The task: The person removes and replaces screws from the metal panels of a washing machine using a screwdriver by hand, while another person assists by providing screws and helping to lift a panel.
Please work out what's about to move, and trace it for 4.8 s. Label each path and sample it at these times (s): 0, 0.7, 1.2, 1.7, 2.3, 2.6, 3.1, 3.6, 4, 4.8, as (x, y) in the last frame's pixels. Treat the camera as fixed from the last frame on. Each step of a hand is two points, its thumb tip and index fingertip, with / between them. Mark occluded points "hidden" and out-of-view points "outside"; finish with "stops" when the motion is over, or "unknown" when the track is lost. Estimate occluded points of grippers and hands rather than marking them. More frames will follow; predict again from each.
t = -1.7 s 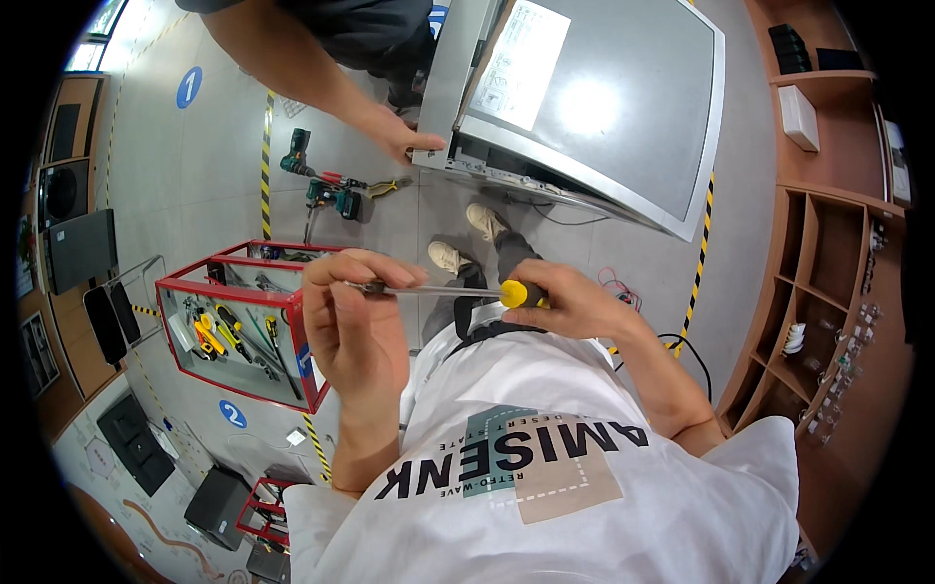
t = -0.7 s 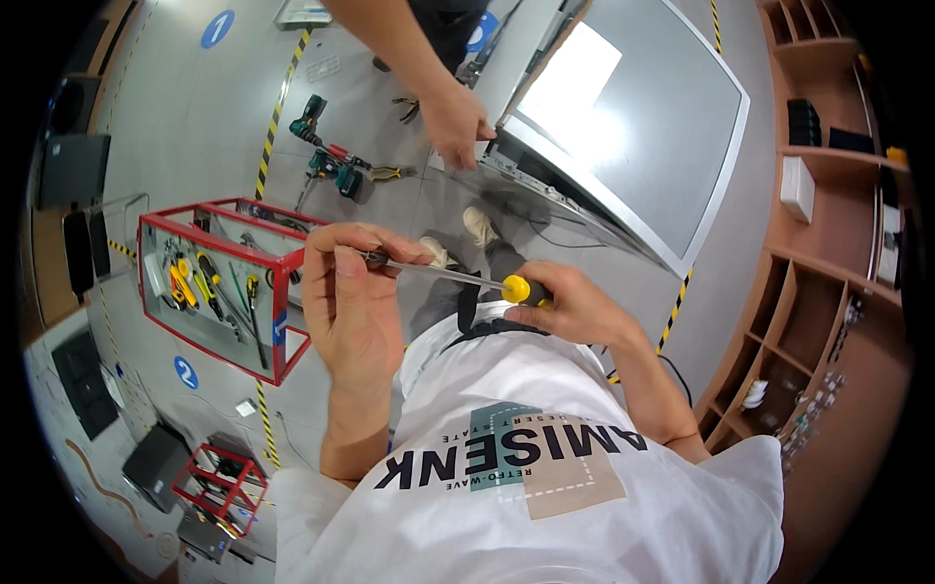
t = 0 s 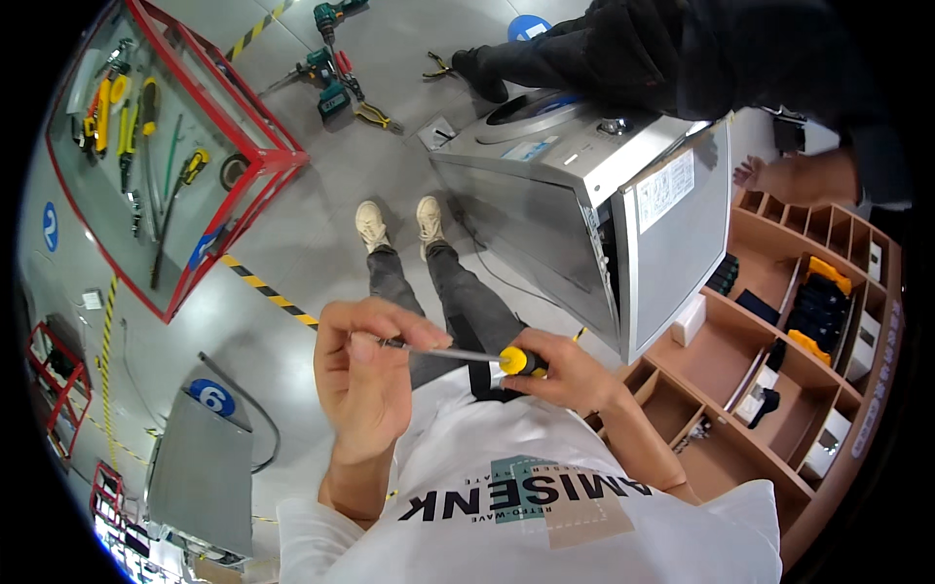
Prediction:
yellow and black screwdriver: (508, 359) (465, 321) (532, 347) (599, 381) (623, 387) (671, 393) (653, 401) (615, 411) (548, 364) (524, 337)
gray washing machine top panel: (676, 234) (676, 234) (676, 234) (676, 234) (676, 234) (676, 234) (676, 234) (676, 234) (676, 234) (668, 253)
left hand: (359, 339)/(387, 326) (311, 284)/(332, 280) (370, 272)/(397, 268) (600, 298)/(601, 296) (740, 341)/(711, 364) (769, 366)/(747, 382) (738, 381)/(720, 394) (688, 375)/(676, 398) (600, 289)/(594, 297) (581, 232)/(576, 243)
right hand: (508, 385)/(514, 361) (483, 358)/(492, 337) (514, 377)/(521, 356) (548, 397)/(556, 374) (565, 394)/(563, 372) (616, 400)/(614, 380) (606, 413)/(600, 387) (587, 409)/(582, 381) (610, 364)/(608, 354) (645, 309)/(634, 302)

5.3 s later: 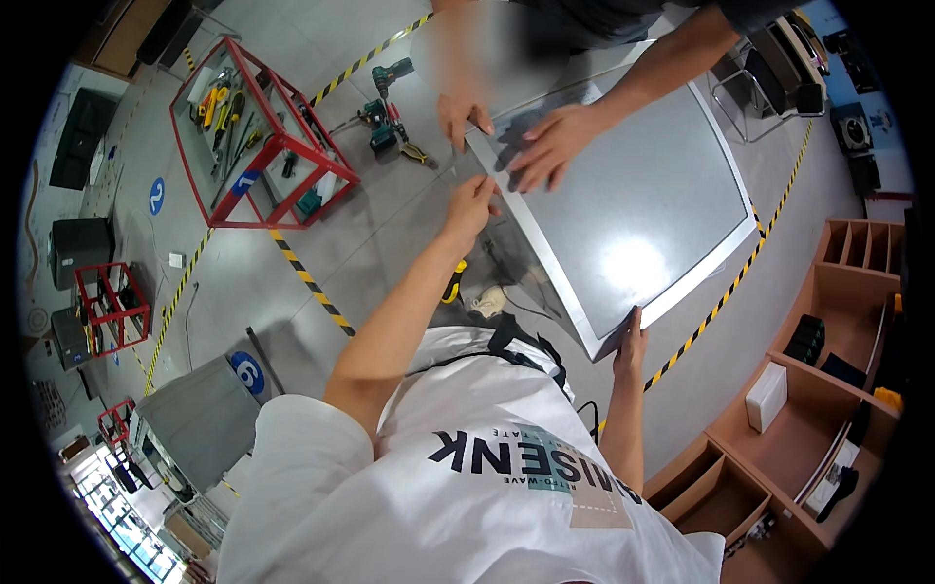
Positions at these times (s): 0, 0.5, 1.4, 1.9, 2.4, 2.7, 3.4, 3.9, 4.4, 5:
yellow and black screwdriver: (457, 272) (446, 254) (440, 249) (416, 181) (404, 188) (395, 181) (485, 215) (673, 406) (698, 383) (719, 293)
gray washing machine top panel: (621, 201) (617, 187) (610, 195) (606, 188) (606, 194) (616, 180) (626, 187) (653, 176) stops
left hand: (491, 178)/(498, 192) (475, 167)/(483, 174) (474, 164)/(480, 176) (456, 99)/(460, 112) (469, 115)/(466, 128) (464, 118)/(467, 121) (563, 130)/(553, 148) (737, 341)/(730, 349) (728, 314)/(723, 319) (725, 247)/(724, 245)
right hand: (639, 309)/(634, 310) (635, 310)/(635, 315) (628, 308)/(629, 314) (635, 309)/(636, 313) (636, 314)/(633, 318) (631, 315)/(631, 318) (639, 344)/(647, 341) (636, 430)/(630, 412) (679, 412)/(678, 402) (707, 316)/(709, 306)

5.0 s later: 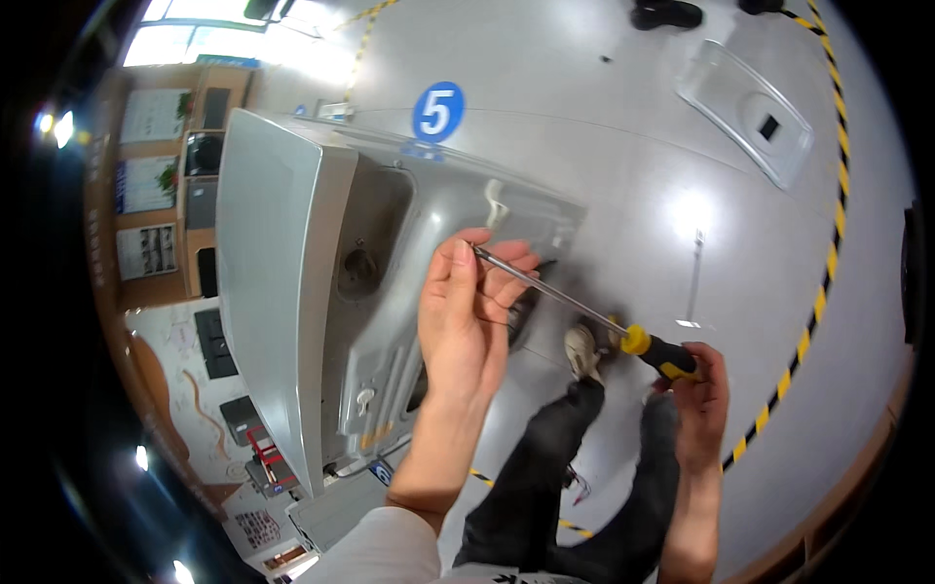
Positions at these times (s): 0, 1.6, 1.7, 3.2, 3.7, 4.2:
yellow and black screwdriver: (631, 339) (508, 203) (507, 203) (482, 195) (484, 186) (473, 183)
gray washing machine top panel: (270, 285) (270, 285) (270, 285) (126, 218) (135, 211) (140, 187)
small metal screw: hidden (389, 182) (389, 185) (304, 170) (303, 152) (314, 155)
left hand: (457, 253)/(482, 235) (384, 186)/(367, 163) (381, 186)/(367, 166) (315, 203)/(260, 193) (322, 193)/(267, 190) (305, 190)/(270, 185)
right hand: (676, 379)/(687, 343) (549, 230)/(547, 191) (549, 231)/(548, 192) (543, 221)/(527, 190) (544, 215)/(525, 183) (540, 205)/(517, 177)

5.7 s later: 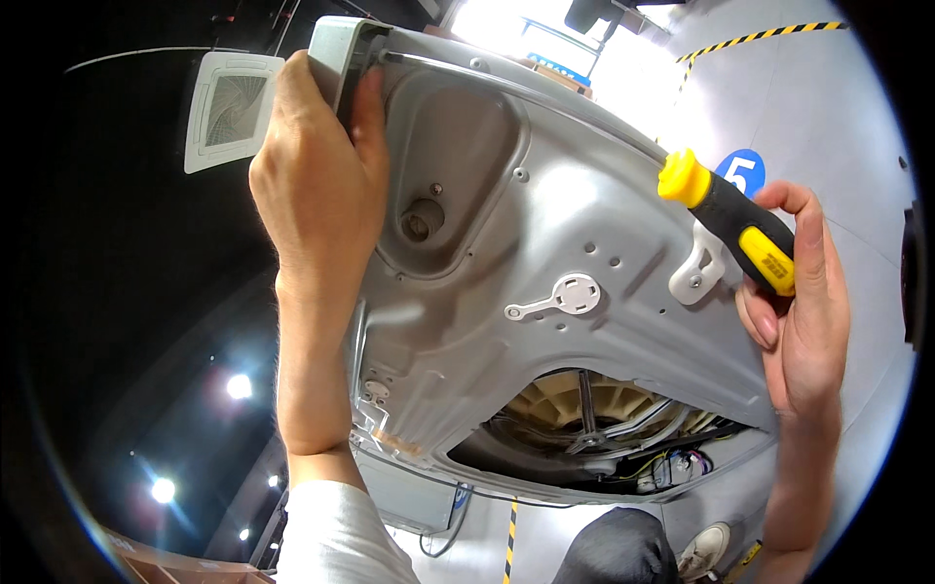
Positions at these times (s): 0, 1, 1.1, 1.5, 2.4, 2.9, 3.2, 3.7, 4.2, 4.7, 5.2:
yellow and black screwdriver: (679, 175) (676, 171) (689, 167) (696, 175) (689, 171) (689, 160) (693, 163) (690, 164) (685, 164) (684, 173) (679, 164)
gray washing machine top panel: (333, 66) (321, 235) stops
small metal screw: (378, 53) (385, 56) (391, 54) (385, 57) (395, 54) (392, 55) (400, 52) stops
left hand: (373, 75)/(318, 65) (625, 192)/(663, 141) (639, 197)/(680, 142) (650, 188)/(697, 139) (656, 193)/(682, 141) (668, 193)/(686, 143) (662, 183)/(688, 140) (663, 188)/(694, 146) (664, 180)/(691, 147) (630, 148)/(663, 126) (622, 144)/(636, 119)
right hand: (825, 191)/(753, 215) (763, 212)/(742, 208) (761, 220)/(749, 211) (769, 248)/(754, 222) (799, 218)/(744, 234) (804, 221)/(745, 225) (811, 219)/(755, 211) (773, 229)/(751, 225) (815, 215)/(745, 244) (798, 202)/(752, 234) (815, 204)/(758, 207)

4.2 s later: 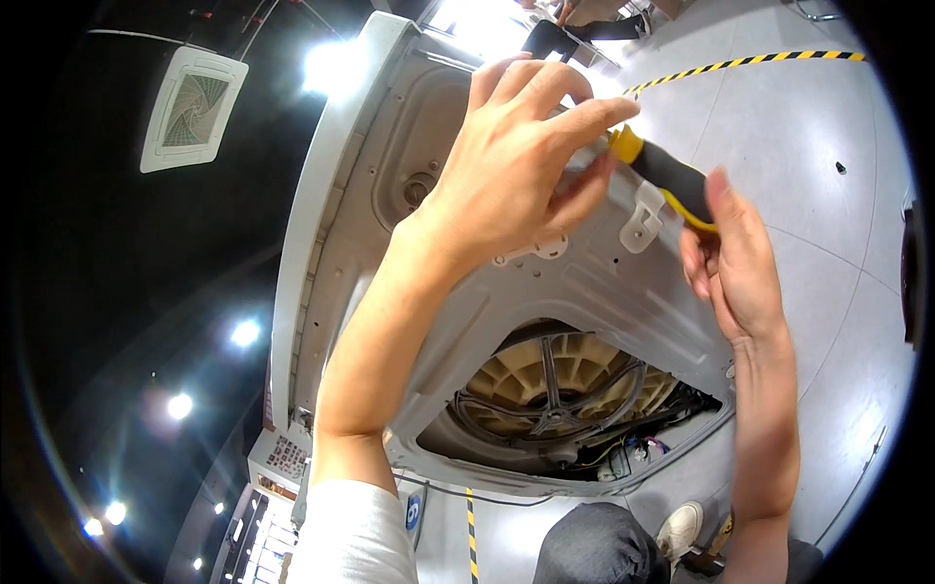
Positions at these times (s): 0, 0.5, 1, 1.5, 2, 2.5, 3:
left hand: (609, 154)/(628, 130) (583, 135)/(608, 117) (577, 134)/(588, 114) (575, 124)/(579, 108) (566, 112)/(569, 107) (561, 109)/(567, 98) (557, 98)/(574, 75)
right hand: (722, 167)/(674, 205) (709, 162)/(679, 198) (723, 163)/(682, 178) (729, 166)/(676, 192) (721, 172)/(677, 209) (718, 171)/(668, 206) (670, 201)/(688, 159)

